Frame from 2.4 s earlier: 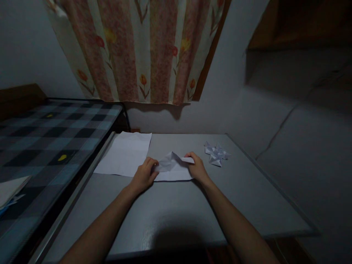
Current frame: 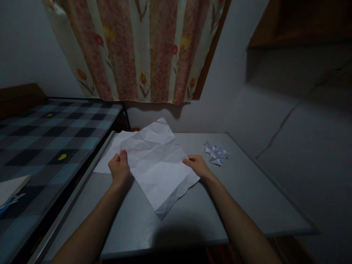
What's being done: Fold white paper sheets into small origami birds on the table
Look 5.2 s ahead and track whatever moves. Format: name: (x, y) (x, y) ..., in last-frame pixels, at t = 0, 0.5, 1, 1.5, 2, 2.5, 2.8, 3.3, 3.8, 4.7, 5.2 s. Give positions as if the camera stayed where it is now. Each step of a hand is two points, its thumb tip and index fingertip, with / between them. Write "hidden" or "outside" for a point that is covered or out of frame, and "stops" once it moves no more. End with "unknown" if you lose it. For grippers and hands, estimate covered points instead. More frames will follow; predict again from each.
creased white paper sheet: (158, 166) (156, 166) (135, 152) (128, 145) (128, 146) (123, 147) stops
white origami paper boat: (215, 158) (215, 158) (215, 158) (215, 158) (215, 158) (215, 158) (215, 158) (215, 158) (197, 163) (168, 171) (169, 172)
left hand: (126, 151)/(126, 163) (121, 150)/(121, 151) (96, 148)/(91, 150) (111, 148)/(106, 142) (113, 158)/(119, 147) (126, 158)/(123, 150) (131, 163)/(126, 153) (131, 164)/(126, 154) (125, 153)/(122, 148) (161, 168)/(165, 163) (171, 184)/(173, 167)
right hand: (182, 161)/(183, 164) (180, 161)/(182, 165) (162, 146)/(161, 150) (147, 145)/(145, 146) (142, 150)/(143, 147) (139, 154)/(140, 155) (136, 157)/(137, 150) (144, 154)/(146, 146) (205, 155)/(207, 150) (176, 170)/(170, 164) (170, 171)/(170, 164)

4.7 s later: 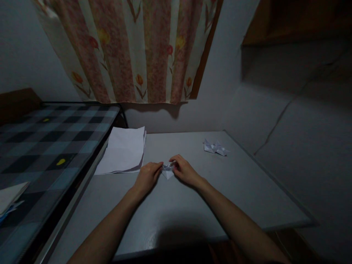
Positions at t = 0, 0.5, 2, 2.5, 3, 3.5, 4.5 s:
white origami paper boat: (168, 171) (169, 172) (164, 163) (164, 163) (164, 168) (167, 167) (164, 165)
left hand: (161, 169)/(164, 164) (171, 184)/(172, 167) (162, 170)/(162, 170) (161, 169)/(161, 162) (162, 171)/(159, 163) (164, 170)/(164, 173) (159, 168)/(160, 157)
right hand: (176, 169)/(169, 164) (170, 171)/(170, 164) (171, 167)/(170, 165) (170, 166)/(172, 163) (168, 170)/(172, 161) (170, 165)/(171, 165) (171, 168)/(166, 162)

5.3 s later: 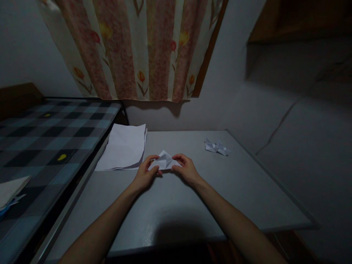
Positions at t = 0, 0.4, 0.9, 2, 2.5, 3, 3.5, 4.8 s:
white origami paper boat: (164, 161) (165, 161) (166, 165) (163, 164) (167, 169) (168, 163) (170, 162) (171, 162)
left hand: (160, 167)/(158, 158) (158, 166)/(162, 170) (158, 169)/(156, 159) (157, 169)/(161, 160) (159, 163)/(157, 174) (157, 161)/(159, 172) (169, 176)/(168, 170) (159, 168)/(161, 168)
right hand: (172, 168)/(173, 159) (176, 160)/(172, 165) (173, 165)/(176, 159) (174, 166)/(173, 166) (176, 159)/(177, 157) (168, 166)/(167, 158) (171, 165)/(169, 164) (182, 168)/(179, 160)

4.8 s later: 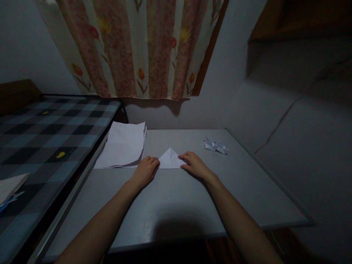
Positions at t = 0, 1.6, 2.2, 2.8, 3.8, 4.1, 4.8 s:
white origami paper boat: (171, 160) (175, 154) (175, 155) (161, 148) (158, 148) (165, 161) (167, 174)
left hand: (158, 166)/(160, 166) (155, 166)/(155, 148) (156, 165)/(159, 155) (139, 153)/(140, 156) (128, 148)/(126, 156) (133, 151)/(134, 146) (135, 150)/(138, 156)
right hand: (182, 166)/(178, 158) (191, 149)/(190, 153) (190, 151)/(189, 154) (187, 151)/(185, 154) (193, 151)/(193, 154) (197, 154)/(197, 155) (195, 149)/(194, 154)

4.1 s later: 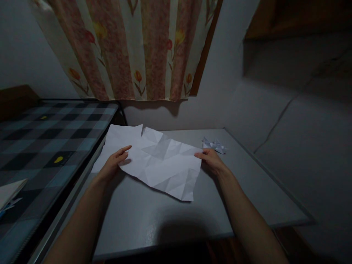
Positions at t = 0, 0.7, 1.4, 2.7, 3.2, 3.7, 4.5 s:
white origami paper boat: (162, 163) (164, 176) (163, 163) (129, 148) (119, 132) (118, 138) (117, 147)
left hand: (129, 154)/(130, 149) (131, 153)/(134, 159) (136, 154)/(135, 158) (108, 151)/(110, 153) (100, 148)/(101, 151) unknown
right hand: (194, 155)/(194, 156) (192, 150)/(192, 155) (195, 146)/(195, 155) (189, 150)/(189, 153) (187, 152)/(187, 154) (187, 152)/(188, 154) (212, 149)/(210, 147)

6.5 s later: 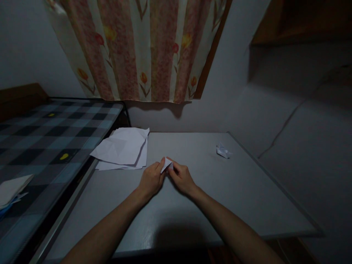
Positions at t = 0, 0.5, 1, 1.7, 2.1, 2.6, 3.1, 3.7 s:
left hand: (164, 170)/(166, 159) (158, 169)/(164, 165) (160, 168)/(160, 163) (161, 172)/(160, 163) (164, 171)/(165, 171) (160, 164)/(162, 171) (166, 177)/(165, 159) (161, 170)/(159, 166)
right hand: (168, 169)/(165, 158) (173, 166)/(167, 162) (173, 165)/(172, 163) (171, 168)/(172, 165) (172, 166)/(173, 166) (175, 163)/(170, 161) (170, 169)/(170, 162) (173, 167)/(172, 161)

